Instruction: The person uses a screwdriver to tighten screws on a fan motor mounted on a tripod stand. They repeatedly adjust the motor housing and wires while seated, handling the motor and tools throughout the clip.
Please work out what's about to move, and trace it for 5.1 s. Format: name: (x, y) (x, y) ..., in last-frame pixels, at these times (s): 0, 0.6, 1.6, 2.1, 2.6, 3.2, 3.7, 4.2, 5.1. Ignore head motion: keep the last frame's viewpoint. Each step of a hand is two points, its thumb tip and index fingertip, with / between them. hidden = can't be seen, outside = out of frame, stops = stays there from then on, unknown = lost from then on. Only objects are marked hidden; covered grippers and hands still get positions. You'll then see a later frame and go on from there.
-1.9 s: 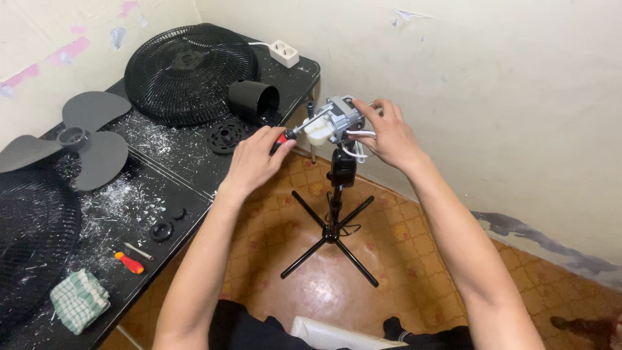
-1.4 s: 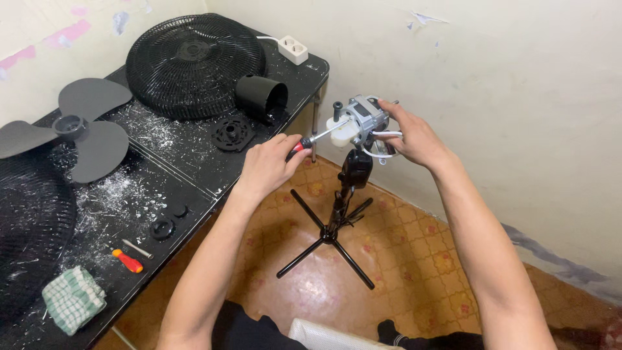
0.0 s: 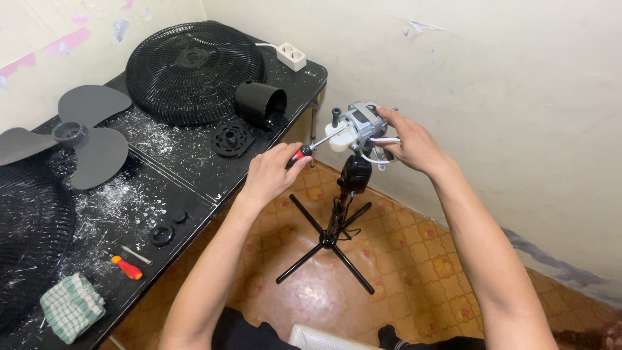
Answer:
large red and black screwdriver: (306, 151) (305, 152) (312, 149) (326, 159) (328, 162) (325, 184) stops
left hand: (308, 159)/(299, 146) (309, 160)/(298, 146) (314, 153)/(298, 158) (326, 161)/(314, 173) (332, 170)/(315, 170) (325, 188)/(317, 194) stops
right hand: (379, 145)/(379, 109) (379, 145)/(379, 110) (364, 153)/(366, 108) (370, 151)/(361, 106) (369, 151)/(363, 106) (363, 147)/(359, 101) stops

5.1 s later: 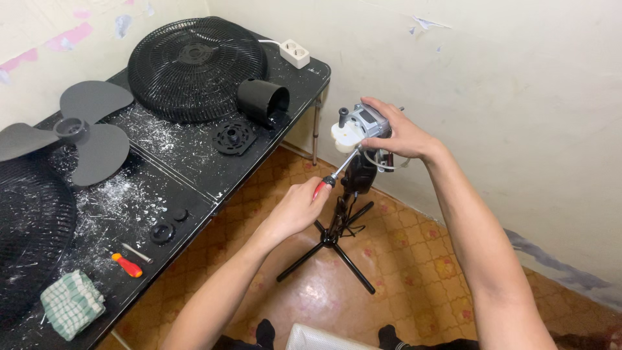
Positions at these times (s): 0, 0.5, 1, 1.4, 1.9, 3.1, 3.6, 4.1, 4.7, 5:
large red and black screwdriver: (329, 181) (330, 181) (329, 177) (330, 176) (277, 190) (99, 282) (112, 289) (93, 286) stops
fan motor on black stand: (365, 124) (366, 125) (365, 127) (367, 127) (364, 124) (342, 142) (351, 142) (364, 139) (378, 130) (382, 139)
left hand: (328, 185)/(322, 192) (332, 183)/(323, 193) (330, 178)/(327, 196) (331, 179)/(319, 187) (276, 191)/(276, 203) (107, 271)/(87, 264) (117, 251)/(100, 246) (342, 195)/(320, 147) (377, 187)/(369, 161) (377, 194)/(372, 167)
right hand: (365, 147)/(364, 99) (365, 148)/(364, 100) (366, 150)/(363, 102) (366, 149)/(365, 102) (366, 148)/(371, 95) (338, 154)/(338, 129) (348, 153)/(355, 113) (374, 153)/(378, 117) (392, 138)/(393, 110) (397, 149)/(398, 121)

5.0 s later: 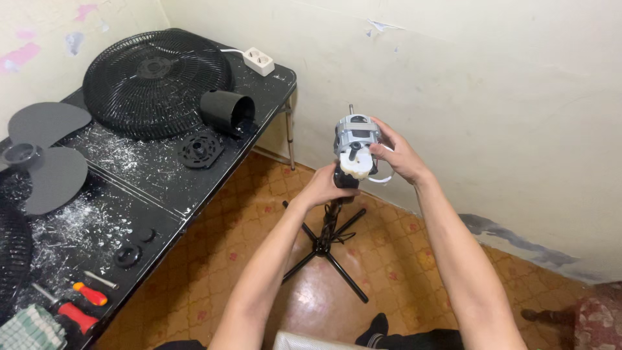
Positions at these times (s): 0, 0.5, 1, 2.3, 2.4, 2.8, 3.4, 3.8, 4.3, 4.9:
fan motor on black stand: (357, 139) (352, 161) (357, 141) (368, 152) (365, 150) (367, 148) (358, 132) (357, 123) (348, 129) (348, 129)
small black wired capacitor: hidden hidden (383, 174) (393, 187) (390, 187) (394, 190) (390, 174) (385, 161) (377, 167) (374, 161)
left hand: (356, 192)/(351, 167) (359, 216)/(337, 159) (361, 185)/(341, 139) (395, 200)/(399, 177) (392, 201)/(395, 174) (369, 189)/(340, 154) (365, 172)/(351, 147) (366, 165)/(348, 138) (347, 186)/(322, 144) (339, 178)/(326, 163)
right hand: (370, 147)/(370, 120) (380, 185)/(374, 160) (384, 175)/(376, 165) (390, 187)/(388, 162) (393, 195)/(394, 160) (390, 203)/(392, 175) (382, 182)/(386, 162) (378, 170)/(383, 150) (370, 178)/(385, 151) (364, 170)/(378, 150)

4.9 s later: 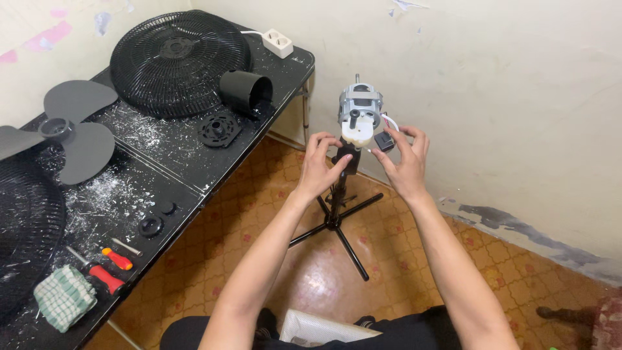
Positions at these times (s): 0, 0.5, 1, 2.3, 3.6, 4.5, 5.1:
small black wired capacitor: (384, 141) (381, 146) (372, 150) stops
small silver screw: hidden hidden hidden hidden (360, 176) (390, 177) (315, 179)
left hand: (349, 158)/(337, 143) (279, 158)/(277, 155) (117, 200)/(116, 194) (143, 204)/(140, 204) (325, 176)/(316, 153) (287, 160)/(285, 147) (101, 235)/(93, 241)
right hand: (374, 151)/(388, 129) (373, 152)/(384, 130) (346, 166)/(345, 158) (231, 189)/(225, 182) (391, 142)/(359, 125) (424, 144)/(393, 122) (335, 139)/(303, 128)

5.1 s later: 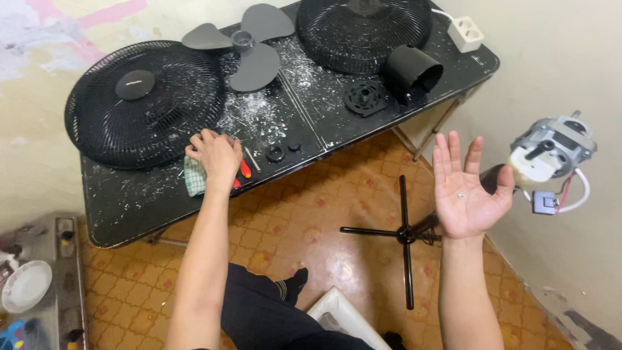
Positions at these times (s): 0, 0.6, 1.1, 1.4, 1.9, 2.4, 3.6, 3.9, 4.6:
small orange and yellow screwdriver: (244, 167) (244, 167) (300, 145) (398, 189) (450, 206) (519, 229) (538, 250) (542, 246) (543, 253)
small silver screw: (461, 195) (453, 190) (459, 196) (481, 216) (516, 246) hidden (508, 198) (512, 213) (518, 231)
left hand: (240, 142)/(232, 143) (244, 155)/(228, 156) (294, 128)/(292, 128) (399, 162)/(400, 171) (515, 254)/(534, 245) (540, 248)/(549, 233) (504, 199)/(507, 192) (506, 215)/(508, 206) (503, 225)/(506, 225)
right hand: (513, 168)/(482, 140) (500, 164)/(471, 137) (504, 169)/(477, 145) (521, 185)/(500, 176) (587, 232)/(543, 206) (604, 243)/(563, 210) (531, 254)/(539, 235) (536, 247)/(542, 224) (539, 257)/(548, 240)

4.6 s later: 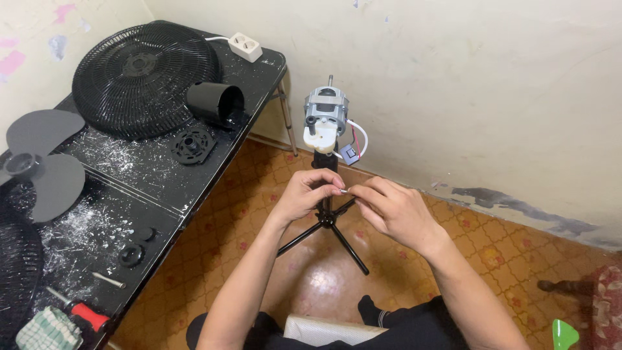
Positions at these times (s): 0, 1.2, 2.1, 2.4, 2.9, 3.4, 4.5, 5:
small orange and yellow screwdriver: (362, 198) (386, 185) (372, 168) (372, 167) (373, 167) hidden (373, 164) (371, 150)
small black wired capacitor: (349, 154) (349, 155) (336, 152) (337, 153) (340, 156) (342, 158) (339, 150) (335, 146)
small silver screw: (343, 191) (372, 165) hidden hidden (346, 156) (351, 159) hidden hidden
left hand: (337, 190)/(340, 188) (361, 173)/(337, 153) (339, 166)/(335, 150) (340, 167)/(339, 152) (343, 166)/(343, 154) (350, 167)/(345, 152) (345, 162)/(344, 148) (343, 156)/(320, 152)
right hand: (361, 203)/(355, 189) (377, 183)/(375, 166) (360, 168)/(349, 152) (360, 167)/(348, 154) (361, 167)/(353, 155) (361, 166)/(356, 154) (360, 163)/(355, 151) (364, 156)/(348, 140)

